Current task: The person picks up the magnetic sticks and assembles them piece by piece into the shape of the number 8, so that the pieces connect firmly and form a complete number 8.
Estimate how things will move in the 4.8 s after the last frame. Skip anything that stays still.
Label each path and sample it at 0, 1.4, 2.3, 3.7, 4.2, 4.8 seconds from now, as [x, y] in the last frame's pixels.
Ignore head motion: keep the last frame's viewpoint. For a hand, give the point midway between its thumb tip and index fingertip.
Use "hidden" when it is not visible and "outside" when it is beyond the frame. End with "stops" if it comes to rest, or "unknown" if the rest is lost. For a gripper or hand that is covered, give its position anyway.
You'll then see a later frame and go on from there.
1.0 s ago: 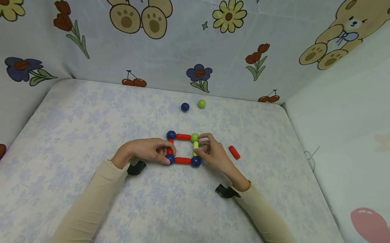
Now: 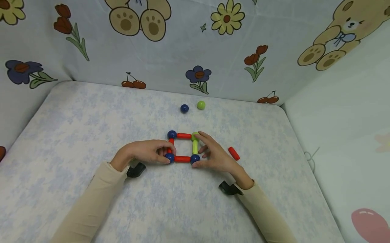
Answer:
square frame of magnetic sticks and balls: [183, 148] [182, 140] stops
lime green magnetic stick: hidden [128, 149] [125, 144] [166, 165] stops
left hand: [174, 160] [135, 152] [132, 145] [171, 169] stops
right hand: [196, 150] [194, 144] [194, 144] [194, 144] [194, 144] [201, 111]

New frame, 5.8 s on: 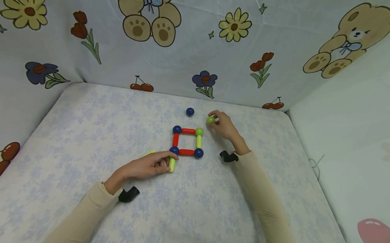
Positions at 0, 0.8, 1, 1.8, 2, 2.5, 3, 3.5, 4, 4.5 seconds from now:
lime green magnetic ball: [211, 120] [195, 150] [186, 164] [173, 177] stops
red magnetic stick: [238, 157] [238, 157] [238, 157] [238, 157] [238, 157] [238, 157] [239, 156] [239, 155] [229, 158] [214, 162]
right hand: [211, 120] [194, 153] [186, 166] [174, 180] [174, 178] [193, 170] [224, 159] [239, 156] [228, 157] [211, 162]

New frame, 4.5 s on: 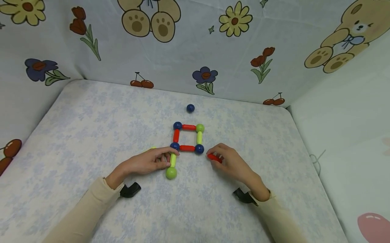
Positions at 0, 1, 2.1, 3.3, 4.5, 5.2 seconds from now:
red magnetic stick: [215, 158] [192, 170] [185, 175] stops
dark blue magnetic ball: [191, 108] [191, 108] [191, 108] [191, 108] [192, 110] [213, 130]
left hand: [177, 161] [177, 160] [178, 165] [178, 178] stops
right hand: [212, 159] [189, 172] [183, 176] [194, 151] [194, 112] [212, 130]

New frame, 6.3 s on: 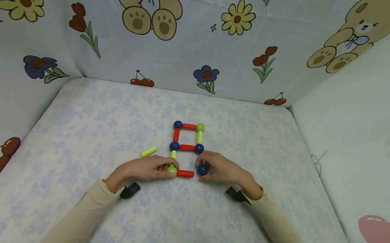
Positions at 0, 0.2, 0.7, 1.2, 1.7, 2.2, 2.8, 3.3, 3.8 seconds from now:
lime green magnetic stick: [149, 151] [149, 151] [149, 151] [149, 151] [149, 152] [149, 151] [158, 147] [186, 155] [199, 159]
left hand: [178, 175] [178, 175] [178, 175] [178, 170] [156, 150] [155, 156] [162, 151] [192, 156] [206, 161]
right hand: [200, 175] [197, 177] [197, 177] [197, 178] [196, 178] [200, 178] [204, 166] [204, 167] [206, 169]

